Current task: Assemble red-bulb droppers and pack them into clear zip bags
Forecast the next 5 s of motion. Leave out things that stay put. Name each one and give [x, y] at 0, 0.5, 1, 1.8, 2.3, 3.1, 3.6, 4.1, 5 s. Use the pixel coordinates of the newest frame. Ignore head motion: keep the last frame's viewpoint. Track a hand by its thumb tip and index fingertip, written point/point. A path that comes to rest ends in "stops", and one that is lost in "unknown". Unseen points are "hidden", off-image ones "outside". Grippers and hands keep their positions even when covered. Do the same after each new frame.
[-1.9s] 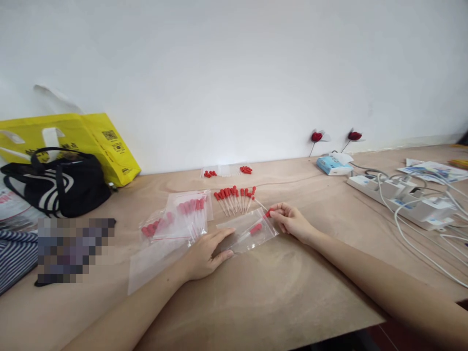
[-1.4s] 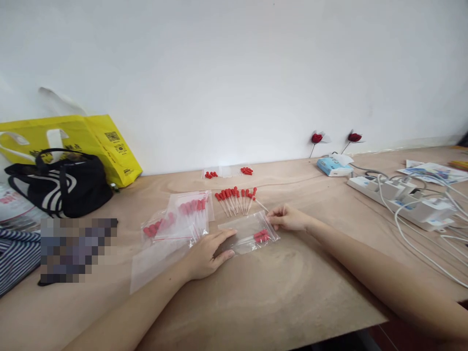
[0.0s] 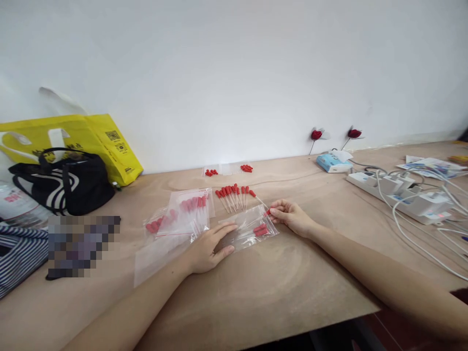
red-bulb dropper: [259, 217] [248, 228] hidden hidden hidden hidden hidden hidden hidden
red-bulb dropper: [258, 199] [258, 199] [264, 197] [262, 210] [249, 226] hidden hidden hidden hidden
red-bulb dropper: [246, 197] [246, 197] [246, 197] [246, 197] [246, 197] [252, 196] [279, 205] [259, 213] [248, 224]
right hand: [271, 209]/[273, 208] [263, 215]/[261, 216] [258, 194]/[255, 185] [266, 205]/[272, 203] [260, 219]/[258, 223] [256, 183]/[258, 186] [290, 190]/[295, 195] [270, 201]/[273, 203] [255, 215]/[257, 217]

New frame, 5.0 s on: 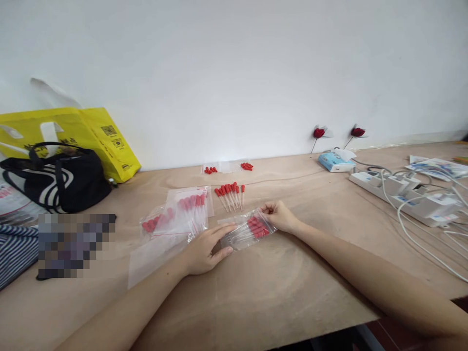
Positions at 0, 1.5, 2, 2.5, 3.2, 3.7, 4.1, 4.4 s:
clear zip bag: [246, 229] [277, 195] stops
clear zip bag: [155, 258] [203, 256] [233, 238] [233, 237] [232, 235] [233, 235] [244, 232] [244, 232]
red-bulb dropper: [243, 196] [243, 196] [243, 195] [247, 203] [256, 217] [243, 236] [250, 231] [245, 237]
left hand: [230, 248]/[239, 228] [205, 289]/[222, 260] [243, 255]/[250, 239] [242, 252]/[248, 235] [243, 249]/[249, 229] [242, 245]/[246, 228] [230, 246]/[235, 232] [232, 248]/[239, 232]
right hand: [255, 215]/[257, 217] [272, 193]/[271, 191] [243, 192]/[245, 191] unknown

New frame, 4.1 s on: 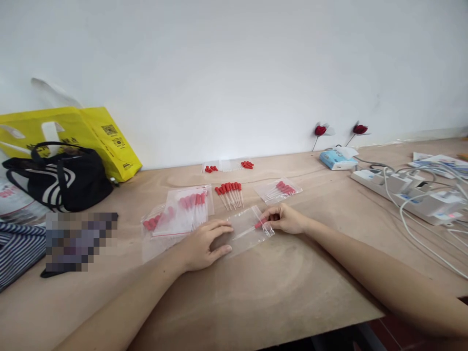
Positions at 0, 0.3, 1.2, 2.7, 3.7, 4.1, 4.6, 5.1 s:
red-bulb dropper: [241, 194] [241, 194] [242, 195] [251, 228] [245, 231] [245, 231] hidden hidden
red-bulb dropper: hidden hidden [237, 194] [237, 194] [238, 194] [282, 196] [267, 204] [247, 223]
right hand: [262, 228]/[258, 227] [262, 230]/[256, 231] [242, 182]/[244, 185] [266, 227]/[260, 218] [238, 184]/[239, 187] [289, 179]/[289, 180] [278, 193]/[282, 194] [258, 220]/[258, 222]

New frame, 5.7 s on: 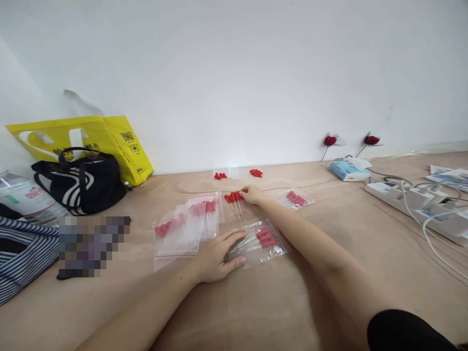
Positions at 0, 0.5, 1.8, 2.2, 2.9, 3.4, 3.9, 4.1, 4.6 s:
red-bulb dropper: [244, 202] [249, 210] [272, 218] [260, 229] hidden hidden hidden hidden hidden
red-bulb dropper: hidden [241, 203] [241, 203] [241, 203] [242, 202] [267, 195] [289, 217] [285, 217] [261, 231]
right hand: [240, 194]/[239, 195] [251, 198]/[251, 196] [283, 207]/[287, 208] [268, 226]/[268, 225] [242, 193]/[241, 194] [273, 182]/[273, 179] [298, 201]/[301, 201] [296, 204]/[299, 203] [274, 226]/[272, 227]

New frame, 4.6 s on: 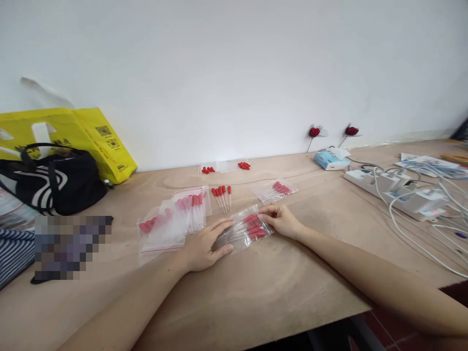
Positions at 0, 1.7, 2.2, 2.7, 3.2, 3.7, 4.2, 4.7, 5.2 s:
clear zip bag: [244, 228] [275, 190] stops
clear zip bag: [165, 228] [182, 256] [207, 259] [228, 237] [228, 235] [229, 229] [235, 228] [236, 226] [241, 226]
red-bulb dropper: [230, 197] [229, 195] [259, 183] [268, 209] [262, 214] [249, 224] [246, 228] [242, 231] [247, 236]
left hand: [231, 245]/[236, 225] [180, 281]/[196, 256] [224, 256]/[234, 241] [235, 253]/[241, 228] [244, 252]/[245, 227] [244, 236]/[244, 220] [243, 237]/[244, 220] [241, 248]/[240, 226] [231, 246]/[238, 231]
right hand: [259, 216]/[258, 217] [221, 188]/[224, 184] [254, 181]/[253, 182] [274, 194]/[279, 191] [268, 199]/[272, 198] [255, 221]/[260, 216] [252, 224]/[257, 219] [250, 225]/[256, 223] [258, 229]/[258, 225]

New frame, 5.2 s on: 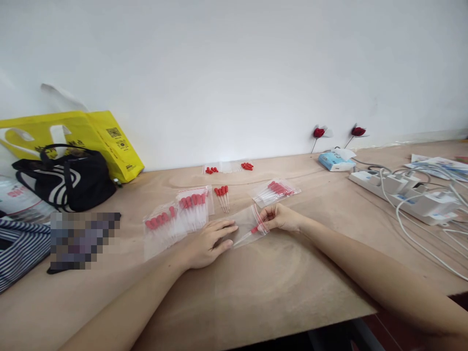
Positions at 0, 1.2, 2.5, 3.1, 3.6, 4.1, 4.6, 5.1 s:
red-bulb dropper: [227, 196] [227, 196] [271, 203] [267, 207] [242, 226] stops
red-bulb dropper: hidden hidden [220, 198] [220, 198] [220, 198] [220, 198] [238, 188] [267, 203]
right hand: [259, 229]/[259, 225] [224, 190]/[223, 190] [281, 187]/[284, 192] [275, 193]/[279, 196] [252, 219]/[249, 224] [225, 189]/[229, 190] [247, 176]/[249, 179] [278, 186]/[283, 191]

